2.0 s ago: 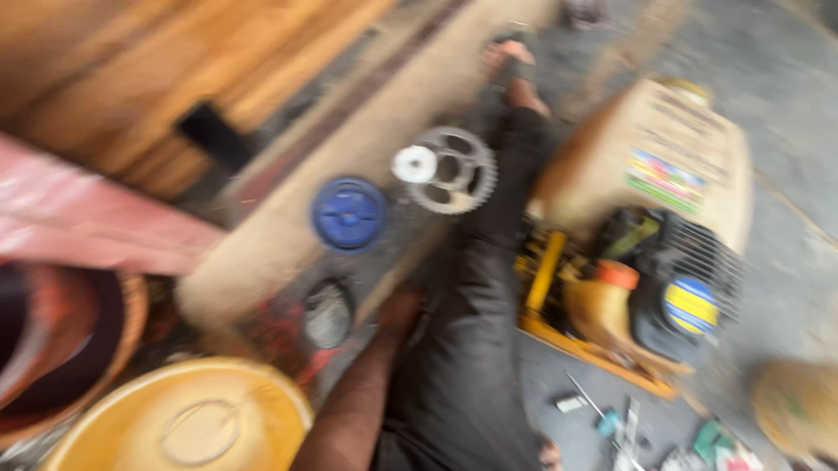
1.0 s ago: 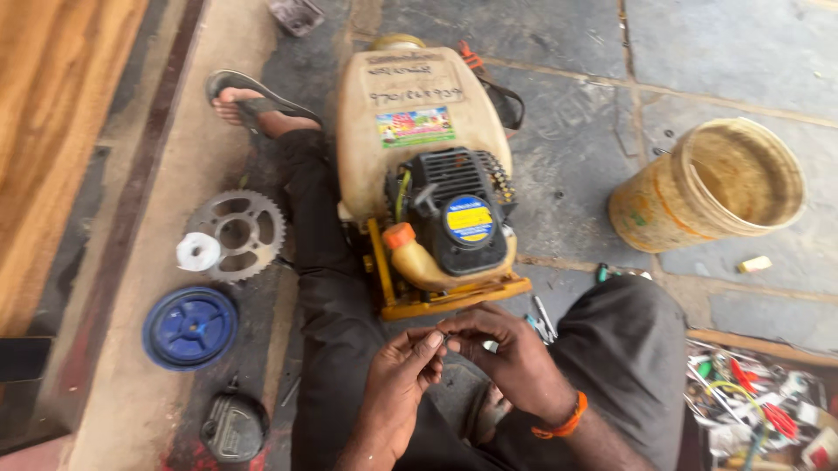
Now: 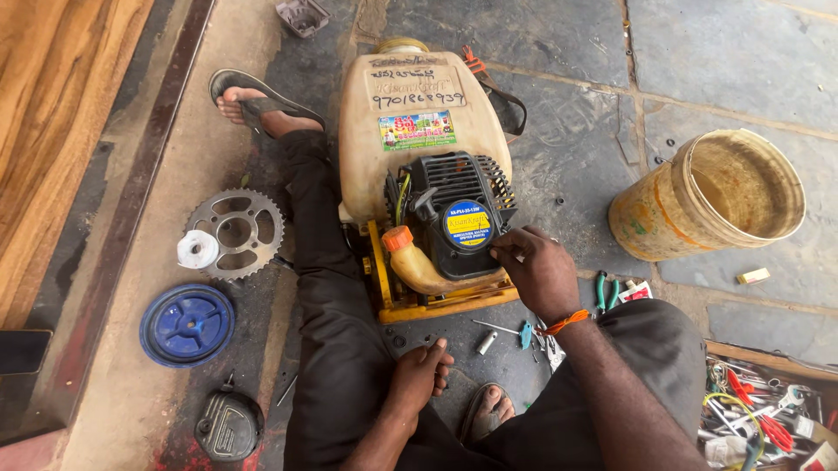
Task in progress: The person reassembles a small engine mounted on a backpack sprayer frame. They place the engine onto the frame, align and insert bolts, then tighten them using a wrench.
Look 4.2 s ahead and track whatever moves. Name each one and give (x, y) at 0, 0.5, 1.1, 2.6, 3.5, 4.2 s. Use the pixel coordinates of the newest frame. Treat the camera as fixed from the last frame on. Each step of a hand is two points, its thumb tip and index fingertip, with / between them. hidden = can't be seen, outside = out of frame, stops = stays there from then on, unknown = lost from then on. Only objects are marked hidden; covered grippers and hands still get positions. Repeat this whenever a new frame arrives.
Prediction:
left hand: (441, 343)/(450, 366) (439, 341)/(448, 367) (440, 342)/(448, 367) (442, 326)/(440, 351) (417, 315)/(419, 325) (465, 296)/(416, 288)
right hand: (494, 254)/(497, 247) (485, 250)/(499, 249) (487, 254)/(496, 249) (490, 249)/(497, 243) (487, 254)/(497, 240) (483, 279)/(498, 230)

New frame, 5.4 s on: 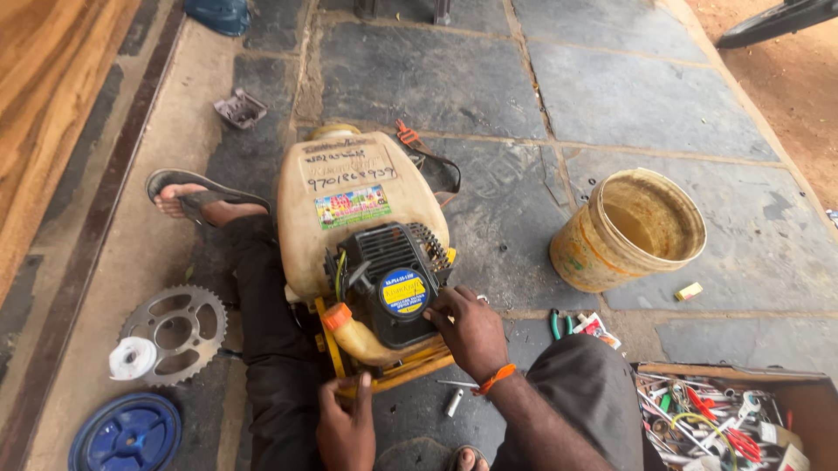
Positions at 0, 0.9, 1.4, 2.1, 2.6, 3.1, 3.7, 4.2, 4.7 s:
handful of small bolts: hidden hidden hidden (398, 458) (394, 453) (393, 451) (393, 439) (387, 446) (386, 445)
small metal bolt: hidden hidden hidden hidden hidden hidden (397, 405) (396, 324) hidden
left hand: (366, 376)/(352, 387) (363, 378)/(353, 393) (363, 376)/(354, 391) (394, 444)/(407, 426) (395, 420)/(410, 424) (388, 414)/(412, 423) (390, 406)/(404, 414) (386, 406)/(405, 421) (385, 406)/(406, 423)
right hand: (426, 314)/(436, 310) (428, 315)/(433, 307) (425, 314)/(435, 312) (428, 317)/(435, 312) (429, 319)/(436, 310) (417, 368)/(418, 360) (405, 408)/(397, 395) (399, 330)/(398, 318) (419, 333)/(398, 319)

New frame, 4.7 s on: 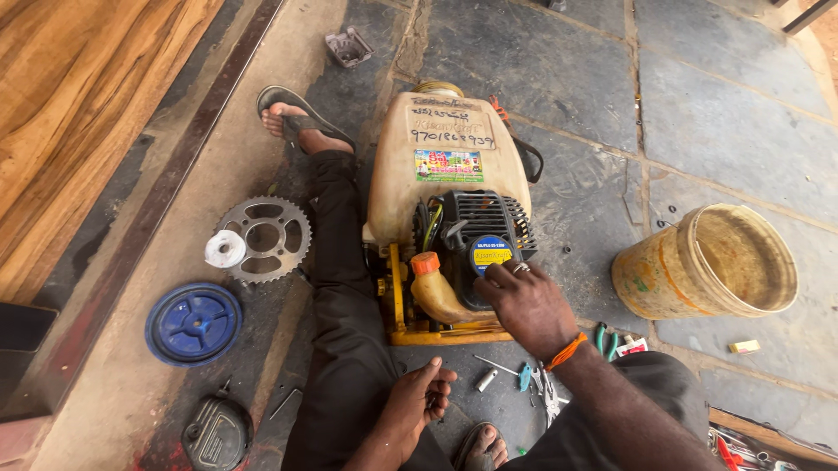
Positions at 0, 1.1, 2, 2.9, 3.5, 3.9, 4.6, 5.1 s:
handful of small bolts: (431, 396) (430, 395) (496, 378) (575, 290) (579, 286) (575, 287) (566, 286) (562, 288)
left hand: (437, 361)/(453, 382) (437, 354)/(453, 377) (522, 360)/(514, 344) (483, 291)/(470, 290) (480, 293)/(470, 283) (478, 291)/(468, 285) (482, 294)/(471, 296) (463, 291)/(456, 289)
right hand: (498, 302)/(481, 283) (494, 299)/(472, 280) (505, 349)/(477, 354) (594, 263)/(568, 269) (596, 259)/(570, 264) (592, 259)/(565, 266) (574, 265)/(557, 269) (574, 262)/(551, 269)

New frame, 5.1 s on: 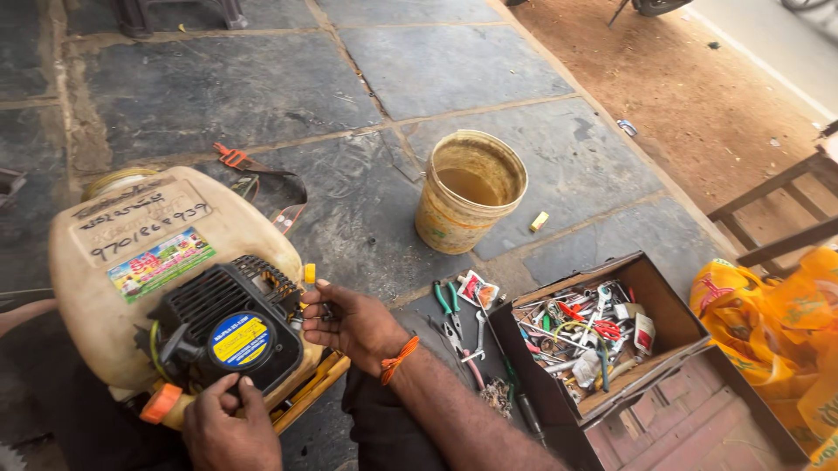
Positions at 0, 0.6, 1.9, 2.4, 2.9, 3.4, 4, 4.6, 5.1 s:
handful of small bolts: (329, 313) (338, 313) (331, 313) (315, 315) (318, 312) (303, 326) (268, 303) hidden hidden
left hand: (248, 380)/(237, 384) (254, 376)/(233, 382) (253, 375)/(236, 379) (256, 375)/(234, 380) (261, 371)/(235, 374) (227, 454)/(205, 453) (225, 437)/(208, 443) stops
right hand: (322, 282)/(307, 303) (331, 282)/(319, 301) (330, 279)/(309, 300) (322, 315)/(298, 303) (326, 295)/(310, 301) (317, 314)/(295, 315) (270, 295)/(262, 297) (232, 323)/(229, 317) (229, 322)/(231, 317)

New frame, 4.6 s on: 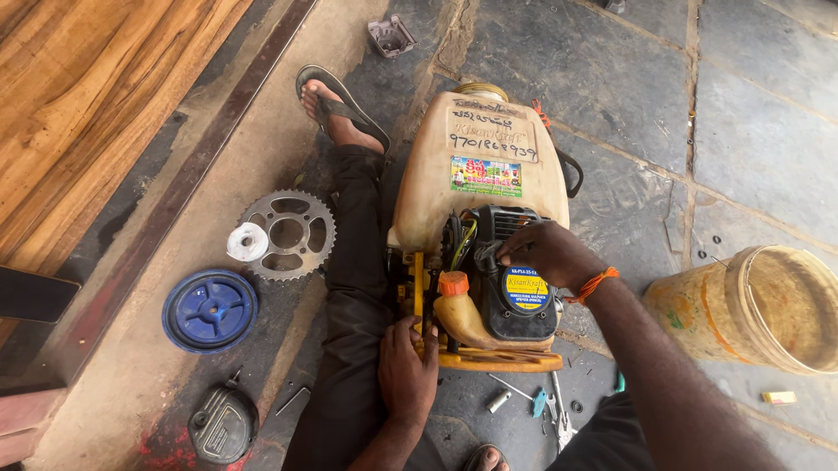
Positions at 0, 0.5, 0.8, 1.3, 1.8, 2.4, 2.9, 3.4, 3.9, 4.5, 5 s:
small metal bolt: hidden hidden hidden (591, 273) (548, 265) (542, 260) (545, 254) hidden hidden hidden hidden
left hand: (435, 330)/(417, 322) (435, 331)/(417, 323) (434, 333)/(417, 323) (434, 335)/(414, 324) (430, 339)/(411, 324) (430, 333)/(411, 321) (434, 328)/(415, 313) (439, 328)/(417, 313) (435, 330)/(416, 314) (424, 340)/(409, 329) (391, 331)/(375, 324)
right hand: (505, 264)/(502, 256) (504, 261)/(504, 258) (502, 257)/(507, 256) (583, 266)/(577, 264) (554, 264)/(543, 258) (540, 260)/(542, 258) (545, 261)/(543, 256) (543, 263)/(547, 262) (535, 262)/(542, 267) (627, 443)/(603, 395) outside

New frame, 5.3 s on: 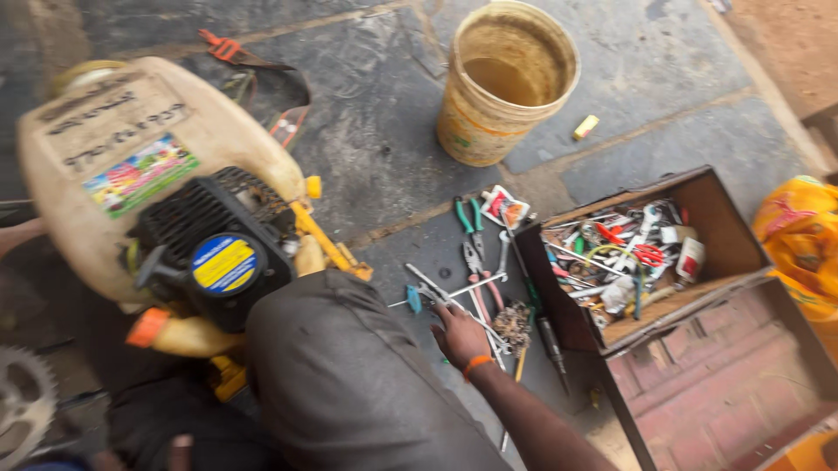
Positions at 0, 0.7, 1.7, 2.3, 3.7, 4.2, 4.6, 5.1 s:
teal T-handle wrench: (411, 300) hidden (248, 236) (244, 250) (258, 245) (271, 248) (259, 240) (260, 248)
left hand: (179, 393)/(84, 407) (199, 432)/(126, 449) (218, 298)/(220, 274) (212, 299)/(210, 281) (225, 292)/(207, 293) (230, 298)/(207, 283) (222, 292)/(214, 288) (211, 304)/(200, 302)
right hand: (425, 323)/(429, 302) (425, 269)/(433, 250) (187, 304)/(162, 274) (179, 301)/(137, 279) (208, 293)/(233, 275) (223, 291)/(223, 282) (203, 301)/(217, 279) (233, 286)/(217, 282)

